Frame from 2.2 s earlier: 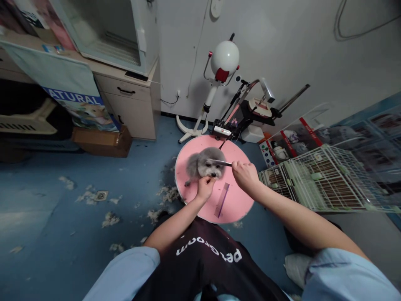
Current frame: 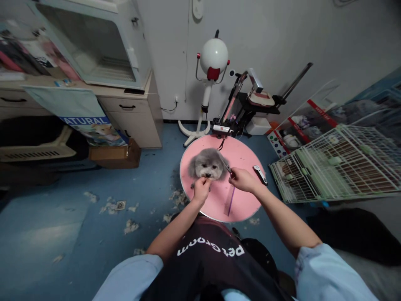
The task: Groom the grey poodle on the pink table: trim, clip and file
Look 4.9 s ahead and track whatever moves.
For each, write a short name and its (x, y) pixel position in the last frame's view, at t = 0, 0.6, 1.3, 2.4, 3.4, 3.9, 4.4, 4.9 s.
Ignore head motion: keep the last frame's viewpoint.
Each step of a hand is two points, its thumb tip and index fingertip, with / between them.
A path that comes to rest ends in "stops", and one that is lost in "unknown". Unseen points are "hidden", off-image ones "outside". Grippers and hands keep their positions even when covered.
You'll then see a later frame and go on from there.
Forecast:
steel grooming scissors: (228, 169) (222, 160) (225, 155) (222, 155) (223, 204) (228, 205) (233, 205) (221, 200)
purple metal comb: (230, 200) (230, 200) (230, 200) (230, 200) (230, 200) (230, 200) (233, 192) (216, 224)
grey poodle: (208, 165) (208, 166) (207, 166) (205, 165) (200, 172) (204, 172) (208, 173) (213, 165)
right hand: (231, 179)/(230, 176) (235, 171)/(233, 166) (235, 169)/(232, 165) (233, 168)/(229, 164) (229, 218)/(230, 208) unknown

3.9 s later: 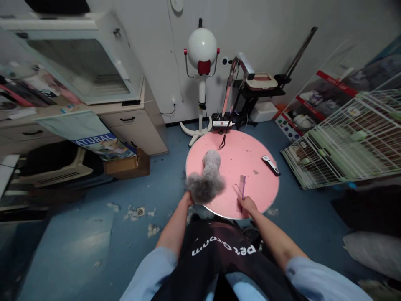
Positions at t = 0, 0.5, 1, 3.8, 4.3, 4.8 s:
steel grooming scissors: (238, 204) (243, 204) (228, 202) (245, 183) (257, 201) (240, 202)
purple metal comb: (241, 191) (243, 189) (228, 226) (230, 194) (237, 213) (227, 227)
grey poodle: (208, 174) (212, 175) (215, 167) (217, 172) (217, 170) (217, 169)

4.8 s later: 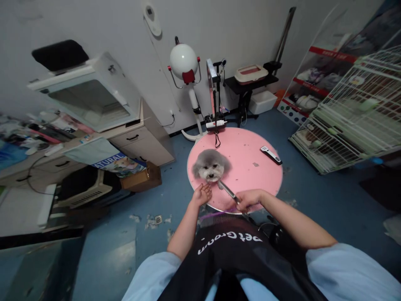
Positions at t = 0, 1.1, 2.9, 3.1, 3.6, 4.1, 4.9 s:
steel grooming scissors: (230, 193) hidden hidden hidden hidden (202, 176) (214, 175)
purple metal comb: (215, 217) (251, 187) stops
grey poodle: (211, 166) (215, 163) (218, 164) (219, 164) (218, 163) (217, 160) (216, 160)
left hand: (204, 183)/(209, 184) (213, 170)/(212, 165) (219, 164)/(215, 162) (219, 164)/(216, 162) (218, 164)/(214, 162) (216, 163)/(213, 162) (214, 165)/(212, 163)

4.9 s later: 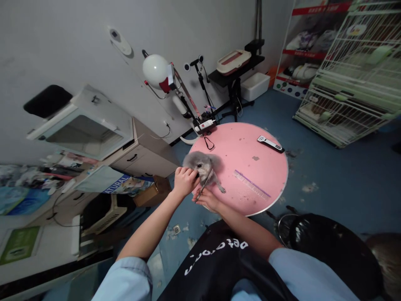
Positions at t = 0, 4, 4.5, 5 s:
steel grooming scissors: (203, 186) hidden (185, 193) (193, 190)
left hand: (199, 176)/(198, 174) (195, 171)/(190, 175) (192, 172)/(188, 176) (190, 173)/(186, 177)

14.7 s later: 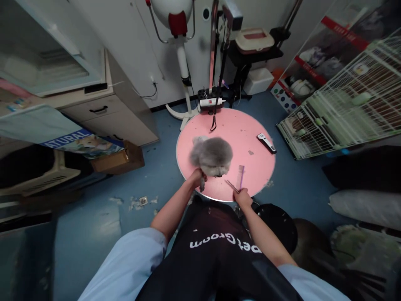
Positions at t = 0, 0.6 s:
purple metal comb: (240, 181) (246, 189)
right hand: (235, 190)/(241, 191) (244, 200)/(245, 201)

